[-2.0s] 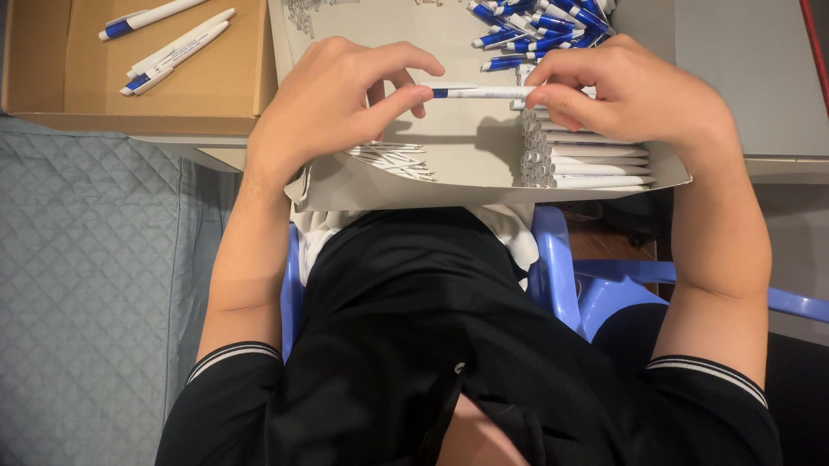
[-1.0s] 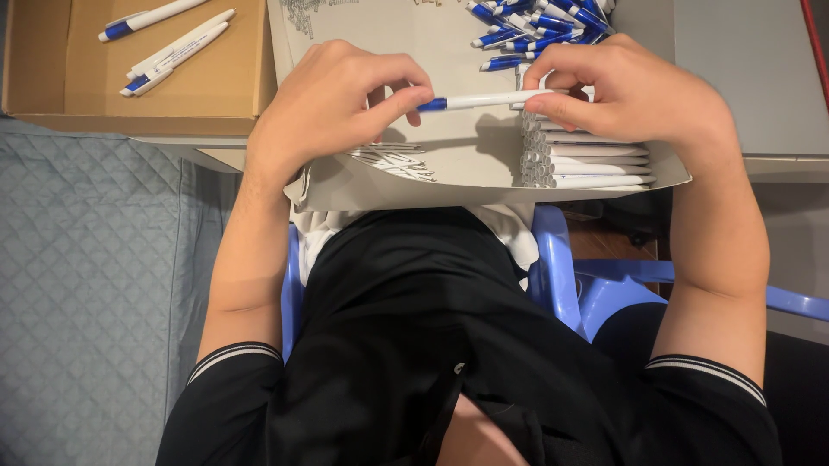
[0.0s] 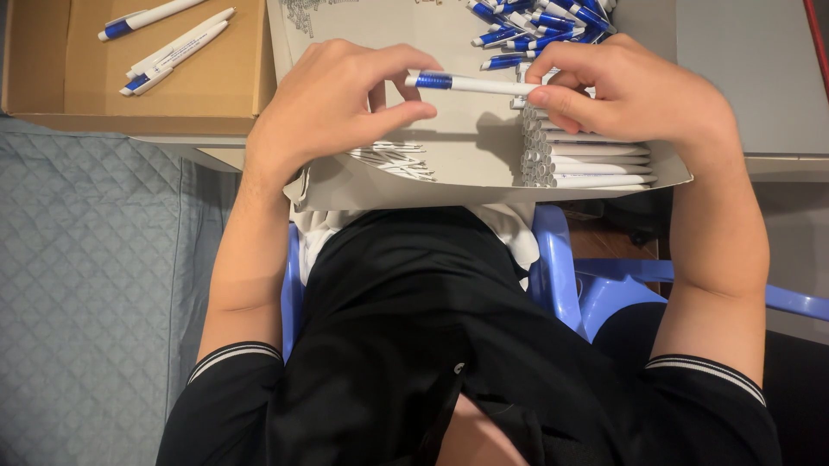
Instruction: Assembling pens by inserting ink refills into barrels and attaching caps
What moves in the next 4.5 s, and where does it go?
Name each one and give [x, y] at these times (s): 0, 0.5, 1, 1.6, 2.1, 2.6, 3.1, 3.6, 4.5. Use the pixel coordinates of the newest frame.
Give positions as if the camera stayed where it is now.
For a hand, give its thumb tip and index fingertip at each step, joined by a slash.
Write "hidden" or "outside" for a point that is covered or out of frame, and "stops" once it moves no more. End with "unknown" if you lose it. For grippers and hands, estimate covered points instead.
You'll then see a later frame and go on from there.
blue pen cap with white clip: [431, 80] [433, 84] [428, 83] [430, 89] [433, 98] [433, 92] stops
left hand: [429, 106]/[432, 82] [424, 87]/[426, 91] [423, 93]/[421, 80] [427, 106]/[433, 75] [428, 102]/[428, 92] [422, 97]/[422, 93] [423, 101]/[423, 92] [423, 101]/[423, 92] [422, 93]/[424, 99]

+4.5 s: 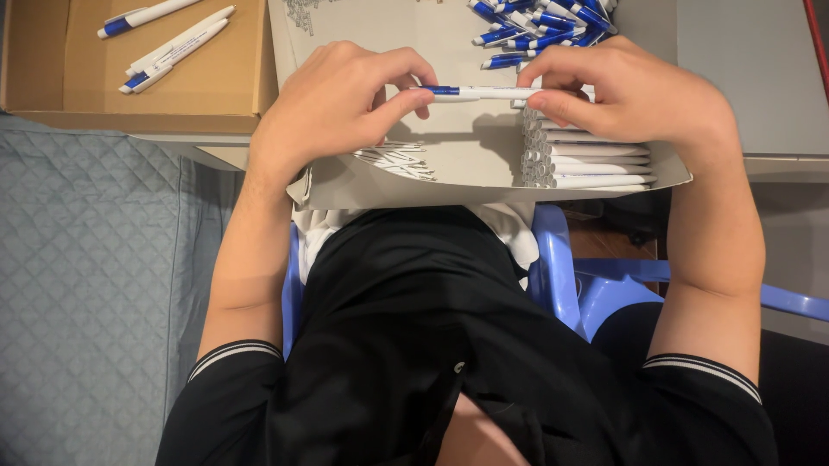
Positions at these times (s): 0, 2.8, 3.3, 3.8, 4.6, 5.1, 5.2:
white pen barrel: [518, 93] [562, 29] [548, 42] [542, 57] [544, 70] [542, 63] [542, 63]
right hand: [535, 103]/[527, 93] [575, 43]/[565, 49] [566, 52]/[561, 68] [559, 60]/[553, 59] [555, 72]/[549, 72] [558, 65]/[552, 65] [559, 64]/[553, 64]

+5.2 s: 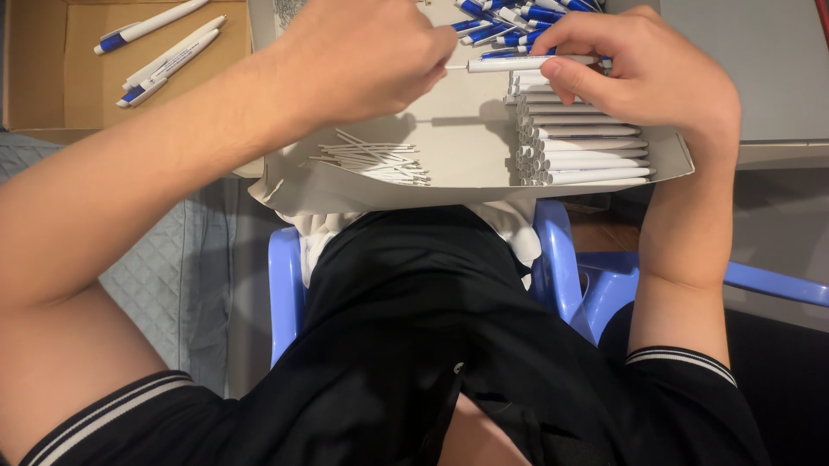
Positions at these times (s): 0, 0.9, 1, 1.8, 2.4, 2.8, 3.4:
white pen barrel: [528, 63] [532, 61] [531, 61] [572, 23] [544, 94] [573, 69] [559, 71]
thin white ink refill: [456, 67] [418, 57] [415, 56] [424, 59] [433, 80] [393, 130] [374, 146]
left hand: [431, 63]/[399, 56] [349, 37]/[308, 54] [348, 39]/[309, 53] [345, 38]/[307, 59] [369, 66]/[328, 80] [325, 101]/[317, 115] [348, 102]/[315, 115]
right hand: [545, 64]/[540, 64] [549, 64]/[543, 64] [550, 63]/[543, 63] [568, 56]/[557, 16] [560, 84]/[541, 74] [591, 73]/[572, 66] [545, 55]/[548, 64]

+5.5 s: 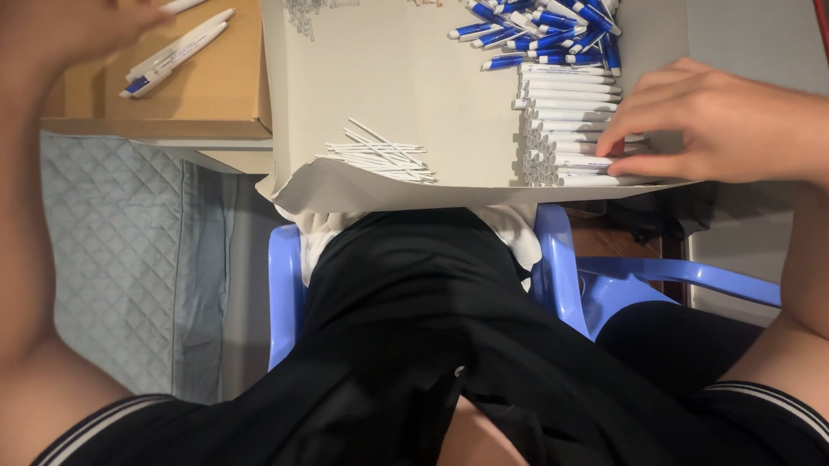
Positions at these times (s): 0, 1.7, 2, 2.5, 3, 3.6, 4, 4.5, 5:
white and blue assembled pen: [180, 41] [356, 8] [489, 99] stops
left hand: [171, 26]/[141, 27] [297, 24]/outside [474, 104]/[482, 85] [418, 102]/[431, 90] [415, 111]/[429, 91] [421, 105]/[431, 101] [424, 118]/[433, 95] [423, 124]/[424, 99] [428, 114]/[432, 94]
right hand: [622, 179]/[601, 163] [591, 56]/[589, 40] [521, 107]/[504, 78] [528, 125]/[512, 88] [539, 97]/[534, 102] [539, 101]/[527, 93] [538, 95]/[529, 98] [537, 97]/[529, 101] [543, 82]/[563, 128]

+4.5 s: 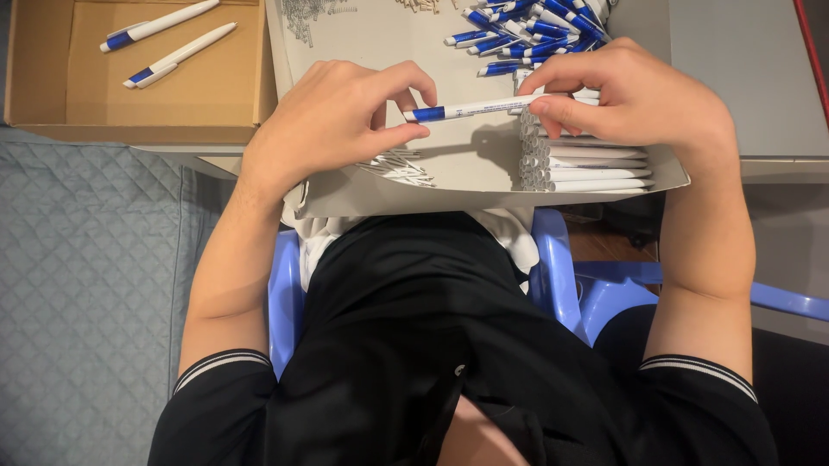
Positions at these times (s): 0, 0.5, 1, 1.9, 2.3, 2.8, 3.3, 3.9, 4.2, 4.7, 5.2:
left hand: [422, 131]/[423, 106] [427, 121]/[431, 102] [424, 115]/[430, 95] [423, 109]/[424, 121] [426, 122]/[423, 100] [425, 112]/[417, 121] [429, 128]/[431, 104] [425, 121]/[424, 112] [422, 112]/[419, 122] [425, 127]/[425, 103] [424, 109]/[418, 120]
right hand: [534, 104]/[525, 108] [539, 90]/[560, 135] [545, 92]/[577, 142] [535, 108]/[537, 122] [541, 95]/[564, 136] [534, 113]/[536, 121] [535, 112]/[536, 121] [534, 110]/[552, 136] [531, 114]/[539, 129] [535, 105]/[548, 130] [531, 120]/[536, 119]

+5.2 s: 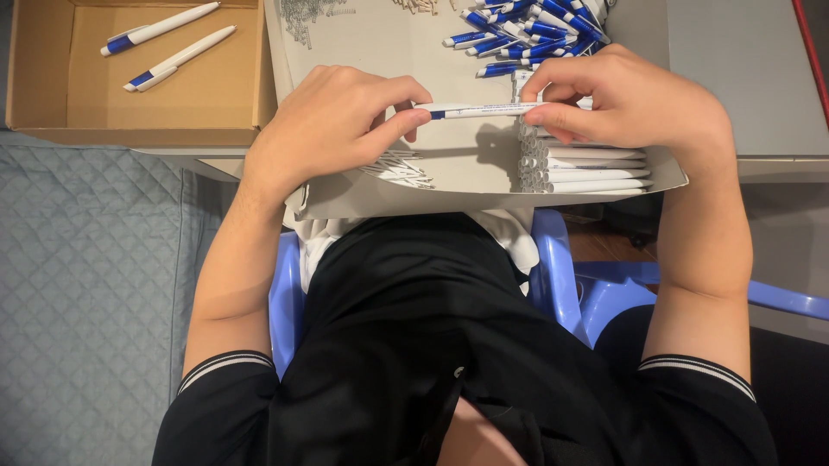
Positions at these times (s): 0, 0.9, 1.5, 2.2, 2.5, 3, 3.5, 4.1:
left hand: [422, 110]/[417, 121] [423, 112]/[422, 120] [426, 114]/[418, 120] [423, 114]/[423, 118] [424, 127]/[427, 98] [424, 111]/[418, 117] [425, 111]/[424, 109] [421, 113]/[418, 109]

